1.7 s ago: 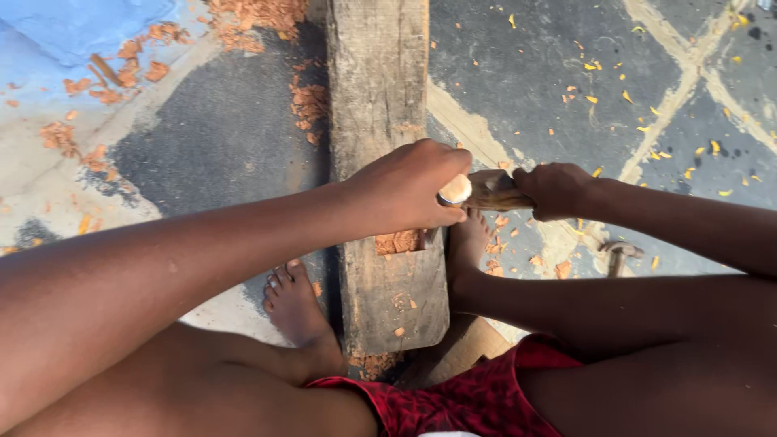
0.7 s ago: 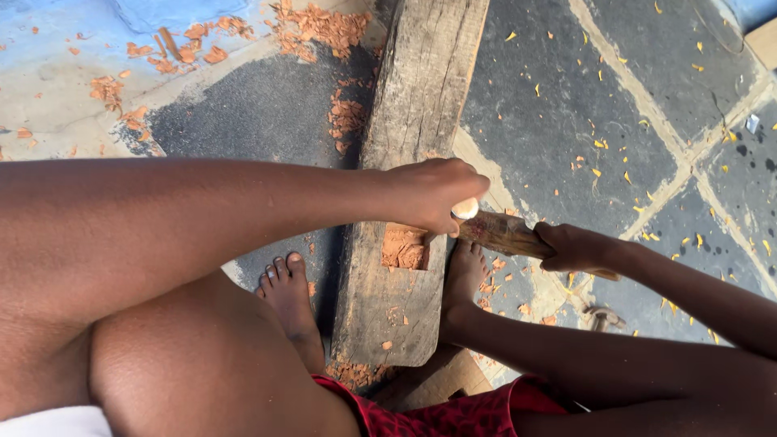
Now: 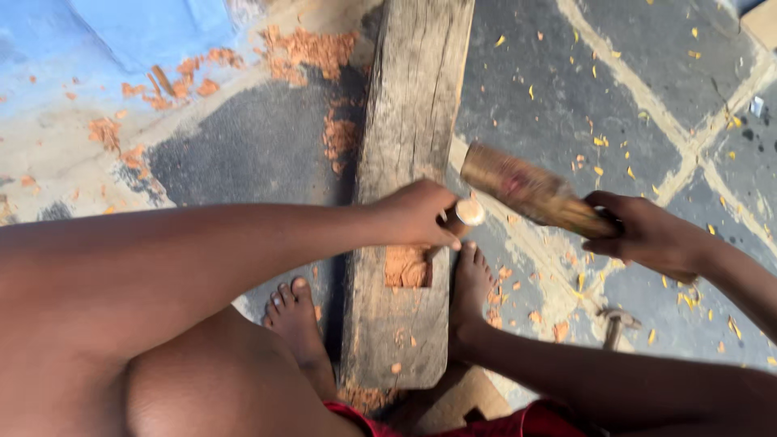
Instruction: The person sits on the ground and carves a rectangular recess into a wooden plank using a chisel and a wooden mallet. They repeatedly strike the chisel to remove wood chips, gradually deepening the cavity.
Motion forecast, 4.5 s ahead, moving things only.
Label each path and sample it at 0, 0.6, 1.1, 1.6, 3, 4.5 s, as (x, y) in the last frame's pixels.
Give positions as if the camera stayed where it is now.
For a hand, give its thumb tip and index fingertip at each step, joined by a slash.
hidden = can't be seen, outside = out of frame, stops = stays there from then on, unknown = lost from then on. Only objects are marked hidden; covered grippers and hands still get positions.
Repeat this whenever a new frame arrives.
chisel with wooden handle: (459, 222) (436, 247) hidden hidden (388, 231) (421, 219)
wooden mallet: (546, 203) (548, 238) (532, 234) (518, 235) (556, 258) (549, 244)
left hand: (458, 248)/(456, 219) (453, 244)/(451, 218) (450, 249)/(455, 223) (449, 248)/(463, 213) (371, 248)/(391, 232) (430, 244)/(431, 231)
right hand: (587, 250)/(585, 220) (582, 281)/(591, 279) (570, 276)/(577, 288) (560, 276)/(564, 280) (592, 289)/(588, 276) (579, 270)/(586, 244)

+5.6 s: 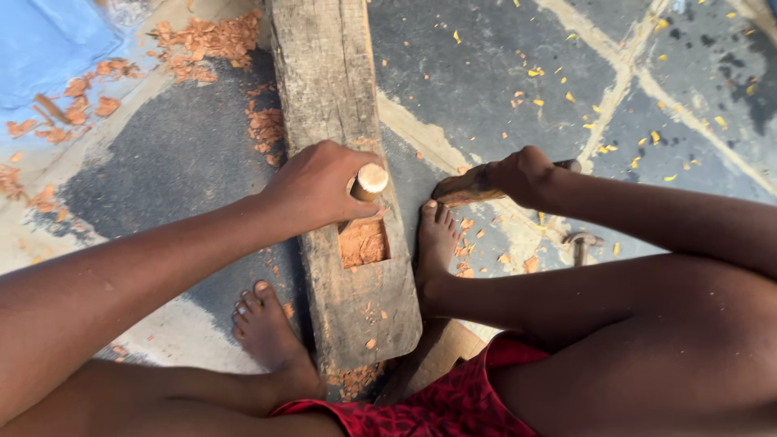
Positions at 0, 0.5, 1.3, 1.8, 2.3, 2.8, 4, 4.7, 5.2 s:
chisel with wooden handle: (367, 188) (346, 188) (362, 193) (362, 193) (348, 217) (375, 192) (369, 200) (362, 224) (359, 235)
wooden mallet: (480, 186) (485, 185) (539, 91) (575, 57) (400, 184) (432, 72) (488, 142) (502, 202) (502, 202)
left hand: (377, 215)/(373, 184) (361, 212)/(345, 189) (363, 208)/(371, 179) (368, 222)/(372, 189) (378, 207)/(378, 192) (385, 218)/(382, 203) (372, 229)/(380, 215) (351, 246)/(371, 242) (346, 256)/(367, 243)
right hand: (507, 185)/(502, 175) (525, 187)/(506, 169) (608, 108)/(595, 76) (599, 33)/(595, 35) (470, 191)/(449, 148) (478, 178)/(465, 151) (502, 178)/(512, 148) (535, 223)/(547, 206) (560, 252)/(573, 240)

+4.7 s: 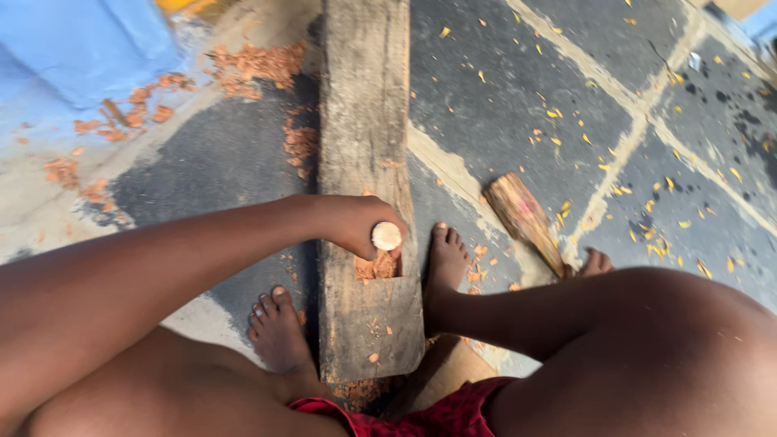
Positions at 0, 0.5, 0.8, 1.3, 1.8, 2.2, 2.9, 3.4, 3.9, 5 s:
chisel with wooden handle: (386, 239) (381, 249) (384, 253) (384, 214) (378, 214) (363, 236) (374, 217) (386, 207) (393, 205) (381, 192)
metal claw hammer: (585, 282) (585, 282) (585, 282) (609, 256) (677, 122) (491, 153) (468, 188) (485, 162) (482, 155) (475, 122)
left hand: (374, 259)/(393, 256) (368, 268)/(388, 258) (368, 269)/(388, 260) (372, 242)/(389, 230) (372, 238)/(386, 229) (357, 261)/(372, 251) (378, 239)/(391, 231) (380, 233)/(391, 222) (395, 238)/(390, 219) (386, 208)/(394, 202)
right hand: (549, 255)/(562, 239) (573, 285)/(587, 274) (582, 270)/(595, 264) (600, 238)/(614, 238) (645, 88)/(642, 96) (480, 178)/(480, 178) (460, 207)/(459, 203) (471, 184)/(465, 172) (477, 171)/(479, 165) (452, 149)/(479, 165)

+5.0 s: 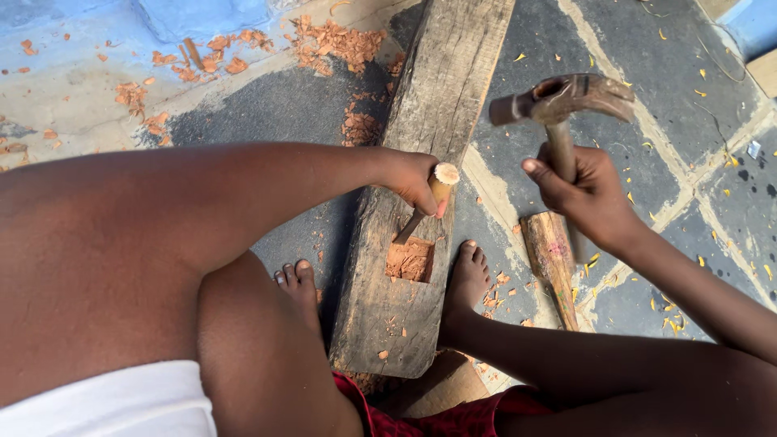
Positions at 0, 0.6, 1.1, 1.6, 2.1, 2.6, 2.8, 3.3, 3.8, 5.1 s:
metal claw hammer: (562, 158) (526, 192) (546, 170) (589, 156) (552, 189) (568, 167) (522, 193) (521, 187) (535, 193) (589, 144)
left hand: (432, 216)/(440, 212) (432, 216)/(439, 213) (436, 218)/(441, 215) (436, 214)/(437, 211) (434, 222)/(445, 216) (432, 212)/(439, 204) (436, 215)/(441, 204) (433, 214)/(442, 202) (436, 211)/(446, 200) (429, 204)/(439, 196)
right hand: (523, 177)/(543, 199) (511, 208)/(525, 214) (535, 191)/(535, 191) (557, 177)/(559, 186) (528, 207)/(543, 211) (531, 186)/(542, 204) (512, 212)/(532, 221) (525, 198)/(532, 216) (538, 188)/(542, 209) (566, 126)/(558, 157)

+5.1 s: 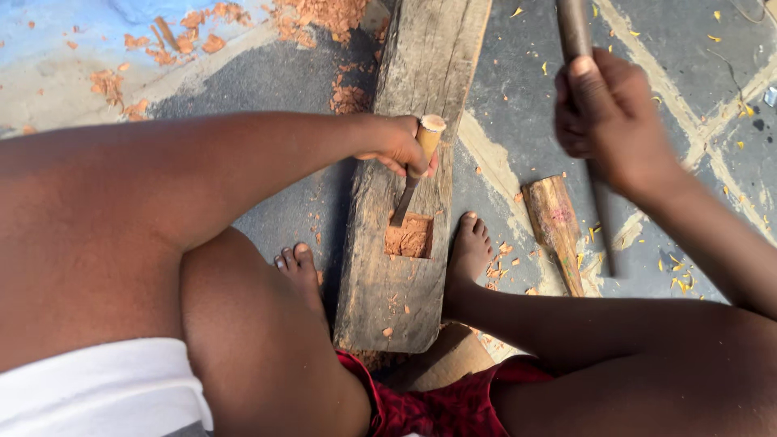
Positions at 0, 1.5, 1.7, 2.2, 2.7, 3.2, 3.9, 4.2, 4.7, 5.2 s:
metal claw hammer: (585, 97) (566, 108) (558, 212) (558, 105) (574, 93) (610, 72) (584, 96) (592, 98) (579, 106) (576, 110)
left hand: (423, 176)/(434, 167) (429, 173)/(421, 158) (430, 170)/(422, 157) (432, 159)/(414, 154) (424, 158)/(401, 158) (439, 167)/(419, 165) (444, 164)/(421, 157) (442, 168)/(416, 166) (439, 167)/(413, 164) (437, 165)/(411, 162)
right hand: (560, 79)/(553, 114) (556, 100)/(551, 142) (515, 199)/(527, 204) (530, 104)/(533, 109) (537, 106)/(537, 104) (574, 85)/(572, 74) (560, 106)/(555, 91) (577, 117)/(570, 104) (563, 120)/(562, 106) (562, 130)/(562, 118)

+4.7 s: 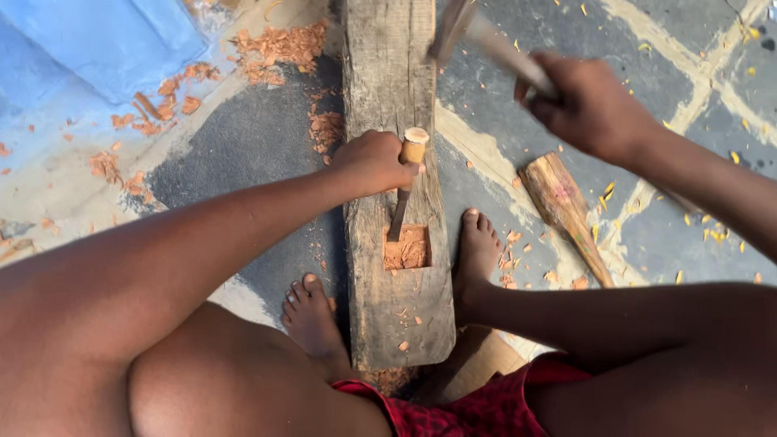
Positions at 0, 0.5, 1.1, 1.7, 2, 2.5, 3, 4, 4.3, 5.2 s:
chisel with wooden handle: (407, 178) (403, 179) (399, 177) (399, 177) (399, 175) (399, 175) (399, 179) (399, 179) (399, 179) (329, 227)
metal claw hammer: (543, 83) (539, 88) (537, 72) (552, 58) (525, 91) (528, 103) (539, 104) (521, 97) (522, 133) (578, 68)
left hand: (420, 173)/(395, 175) (417, 171)/(393, 174) (412, 171)/(388, 172) (410, 169)/(388, 168) (409, 169)/(389, 169) (406, 172)/(377, 182) (280, 137)/(279, 128) (268, 155)/(267, 145) (278, 156)/(276, 148) (330, 166)/(323, 154)
right hand: (529, 101)/(525, 87) (530, 112)/(527, 99) (521, 96)/(517, 84) (518, 81)/(519, 68) (514, 108)/(512, 93) (511, 110)/(504, 91) (512, 112)/(494, 89) (512, 118)/(490, 105) (492, 119)/(489, 108) (539, 65)/(544, 53)

